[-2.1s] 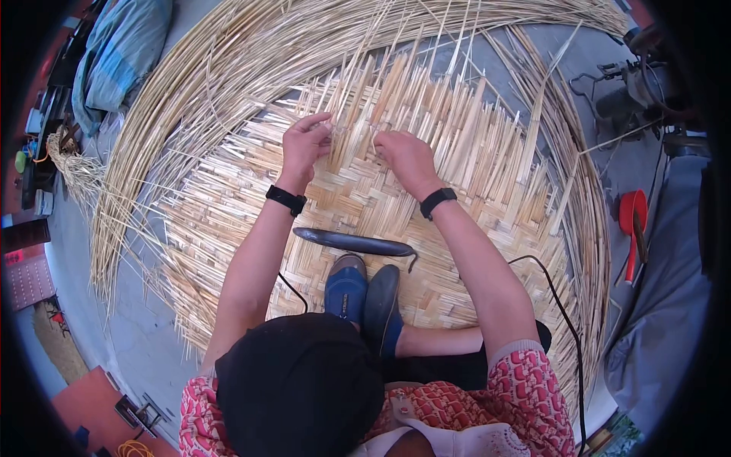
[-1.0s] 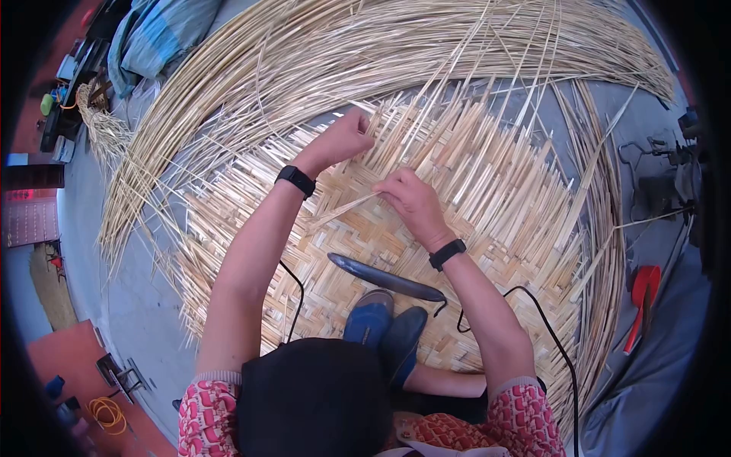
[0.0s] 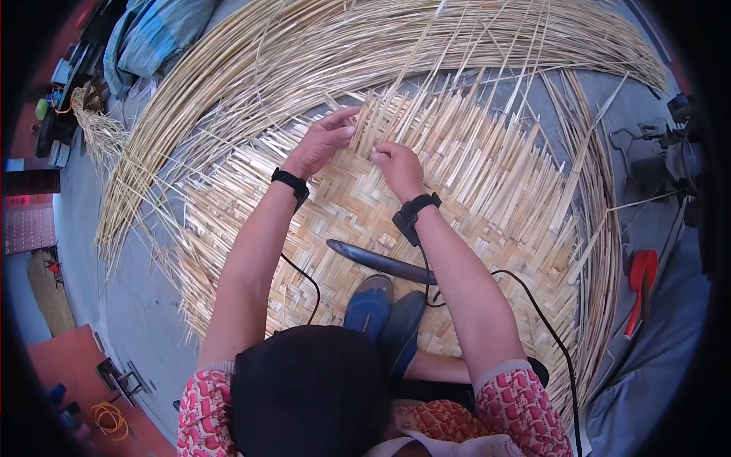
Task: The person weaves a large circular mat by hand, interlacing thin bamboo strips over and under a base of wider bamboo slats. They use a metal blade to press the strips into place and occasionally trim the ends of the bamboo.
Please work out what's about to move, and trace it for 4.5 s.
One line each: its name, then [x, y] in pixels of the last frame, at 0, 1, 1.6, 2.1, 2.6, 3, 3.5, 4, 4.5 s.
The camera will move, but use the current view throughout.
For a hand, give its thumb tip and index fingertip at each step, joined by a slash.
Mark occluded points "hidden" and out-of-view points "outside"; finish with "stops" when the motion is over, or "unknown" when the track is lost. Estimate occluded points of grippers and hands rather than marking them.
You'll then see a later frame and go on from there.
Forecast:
dark curved metal blade: [383, 262] [470, 277] [572, 293] [574, 292] [500, 333] [450, 329] [472, 303] [534, 277] [556, 226]
long bent bamboo strip: [605, 214] [605, 214] [606, 202] [606, 258] [474, 229] [457, 236] stops
left hand: [357, 139]/[361, 127] [611, 233]/[607, 230] [597, 249]/[596, 246] [584, 308]/[578, 307] [350, 247]/[354, 232] [395, 235]/[402, 214] [339, 288]/[348, 281] [598, 178]/[577, 184] [586, 177]/[582, 183]
right hand: [376, 154]/[377, 149] [502, 313]/[501, 305] [576, 322]/[582, 307] [580, 312]/[582, 300] [510, 364]/[525, 343] [461, 359]/[471, 347] [483, 342]/[494, 329] [551, 317]/[559, 291] [573, 249]/[573, 234]

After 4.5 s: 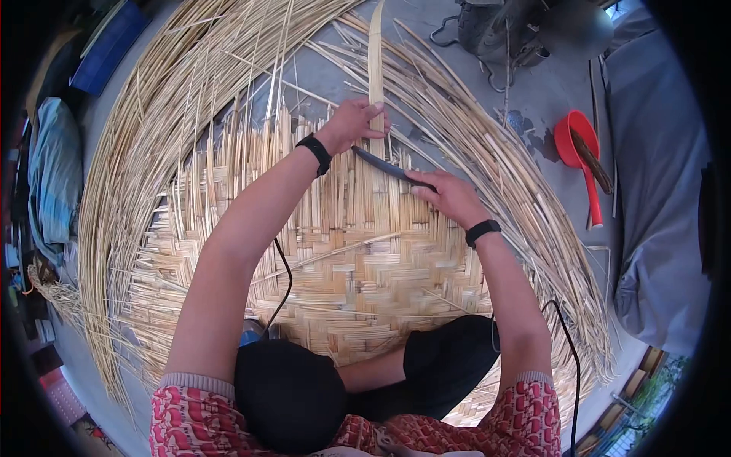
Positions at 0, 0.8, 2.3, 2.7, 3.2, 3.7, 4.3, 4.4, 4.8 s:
dark curved metal blade: [403, 175] [321, 332] [321, 332] [321, 332] [321, 332] [322, 320] [312, 321] [326, 324] [326, 324]
long tapered bamboo strip: [376, 63] [285, 296] [206, 371] [176, 335] [155, 316] stops
wide pale bamboo strip: hidden hidden hidden hidden [213, 104] [213, 104] [226, 62] [204, 50] [155, 105]
left hand: [384, 106]/[387, 114] [206, 334]/[208, 328] [208, 425]/[212, 415] [193, 408]/[193, 402] [140, 296]/[145, 286] [243, 193]/[247, 189] [259, 117]/[257, 120] [246, 125]/[249, 124] [219, 192]/[232, 185]
right hand: [419, 192]/[412, 174] [314, 366]/[298, 346] [153, 355]/[143, 354] [236, 341]/[212, 334] [483, 427]/[503, 411] [339, 330]/[333, 319] [297, 328]/[289, 305] [279, 307]/[276, 281] [192, 154]/[201, 136]

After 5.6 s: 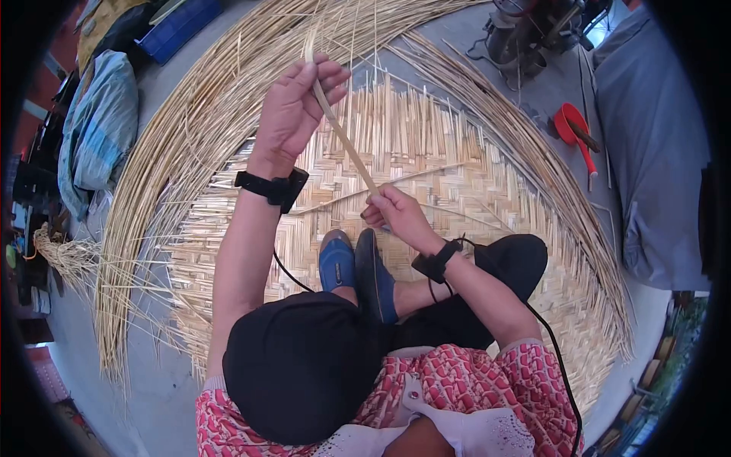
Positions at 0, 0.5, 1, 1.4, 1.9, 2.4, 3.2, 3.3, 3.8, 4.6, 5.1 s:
wide pale bamboo strip: [331, 118] [473, 246] [445, 230] [334, 128] [306, 235] [272, 227] [268, 375] stops
long thin bamboo strip: hidden hidden hidden hidden hidden hidden hidden [234, 392] [160, 410] [172, 336] [198, 326]
left hand: [312, 69]/[330, 63] [444, 231]/[443, 224] [450, 245]/[455, 233] [373, 154]/[399, 152] [283, 220]/[295, 207] [225, 340]/[210, 326] [263, 382]/[269, 386] [246, 392]/[253, 394] [169, 410]/[169, 401] [154, 337]/[164, 315] [173, 330]/[170, 317]
right hand: [374, 199]/[370, 201] [489, 259]/[490, 243] [465, 241]/[464, 237] [503, 177]/[496, 174] [577, 160]/[574, 144] [294, 226]/[299, 229] [295, 382]/[282, 372] [298, 379]/[285, 369] [259, 400]/[224, 372] [184, 349]/[181, 340] [205, 336]/[205, 322]

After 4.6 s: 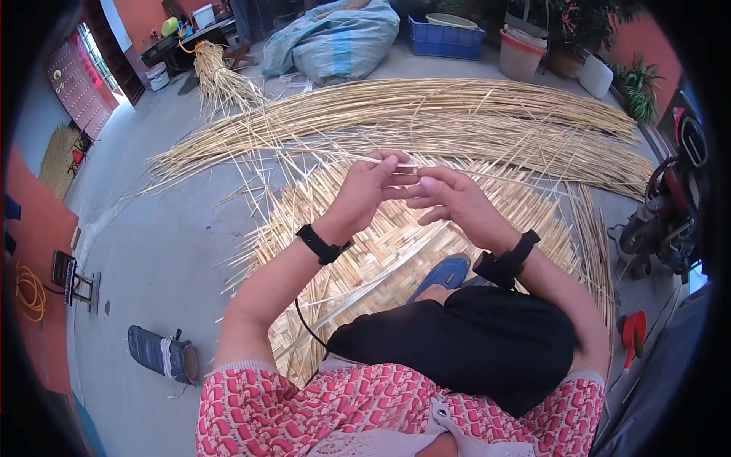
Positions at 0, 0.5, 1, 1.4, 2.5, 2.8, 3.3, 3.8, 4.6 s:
long thin bamboo strip: [411, 167] [430, 183] [426, 198] [426, 199] [414, 216] [422, 217] [371, 179] [440, 151] [521, 192]
left hand: [392, 155]/[407, 158] [408, 167]/[408, 162] [408, 187]/[409, 180] [407, 196]/[403, 186] [403, 211]/[399, 202] [411, 210]/[410, 204] [328, 156]/[320, 152] [320, 131]/[323, 106] [469, 183]/[479, 182]
right hand: [432, 175]/[414, 175] [438, 188]/[440, 185] [437, 204]/[444, 199] [432, 203]/[434, 201] [423, 221]/[425, 220] [433, 226]/[439, 221] [454, 230]/[459, 228] [512, 216]/[512, 225] [489, 200]/[494, 187]

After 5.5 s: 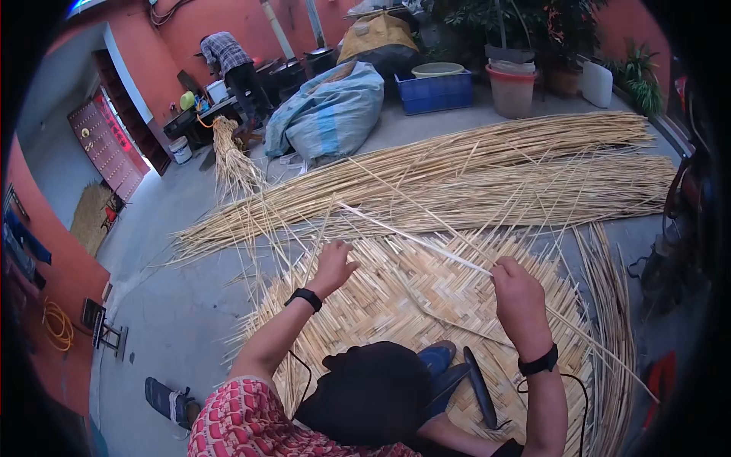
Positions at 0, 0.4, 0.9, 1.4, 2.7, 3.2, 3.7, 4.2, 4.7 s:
wide pale bamboo strip: [474, 267] [495, 311] [537, 211] [538, 211] [483, 259] [548, 385] [559, 418] [564, 426] [560, 431]
long thin bamboo strip: [480, 250] [520, 326] [556, 239] [559, 231] [496, 253] [552, 338] [570, 373] [577, 391] [577, 399]
left hand: [352, 264]/[353, 241] [452, 238]/[459, 234] [553, 253]/[555, 240] [554, 293]/[558, 273] [500, 250]/[508, 227] [544, 252]/[559, 235] [498, 289]/[501, 285] [503, 283]/[509, 280] [502, 275]/[505, 271]
right hand: [500, 284]/[497, 278] [526, 338]/[514, 353] [555, 300]/[545, 295] [557, 313]/[557, 305] [511, 314]/[508, 316] [598, 290]/[596, 280] [578, 438]/[580, 424] [559, 450]/[564, 441] [560, 451]/[563, 444]

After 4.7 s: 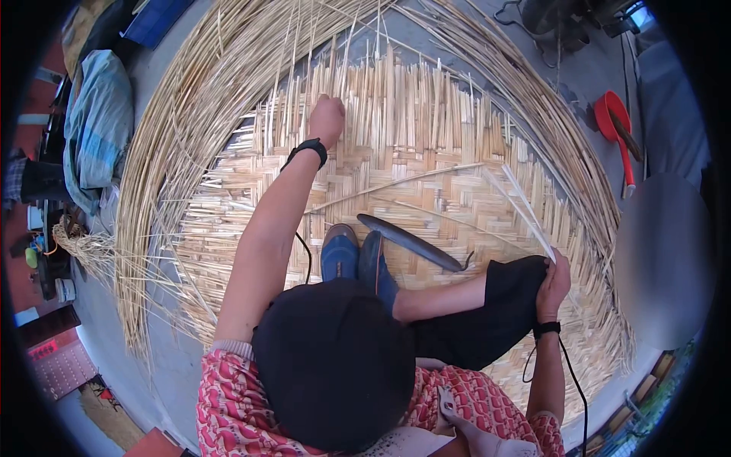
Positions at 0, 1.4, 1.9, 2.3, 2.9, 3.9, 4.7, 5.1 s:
wide pale bamboo strip: [537, 232] [434, 114] [417, 119] [403, 129] [384, 144] [410, 144] stops
long thin bamboo strip: [539, 225] [460, 144] [460, 144] [460, 144] [476, 147] [441, 136] stops
left hand: [335, 112]/[335, 105] [363, 117]/[358, 107] [370, 110]/[364, 103] [362, 115]/[363, 98] [300, 140]/[300, 130] [316, 130]/[317, 113] [290, 119]/[308, 110] [285, 108]/[304, 112]
right hand: [554, 260]/[552, 249] [459, 139]/[449, 122] [418, 135]/[410, 129] [390, 116]/[387, 110] [395, 148]/[398, 141] [329, 139]/[334, 136] [327, 133]/[330, 132] [325, 134]/[324, 132]

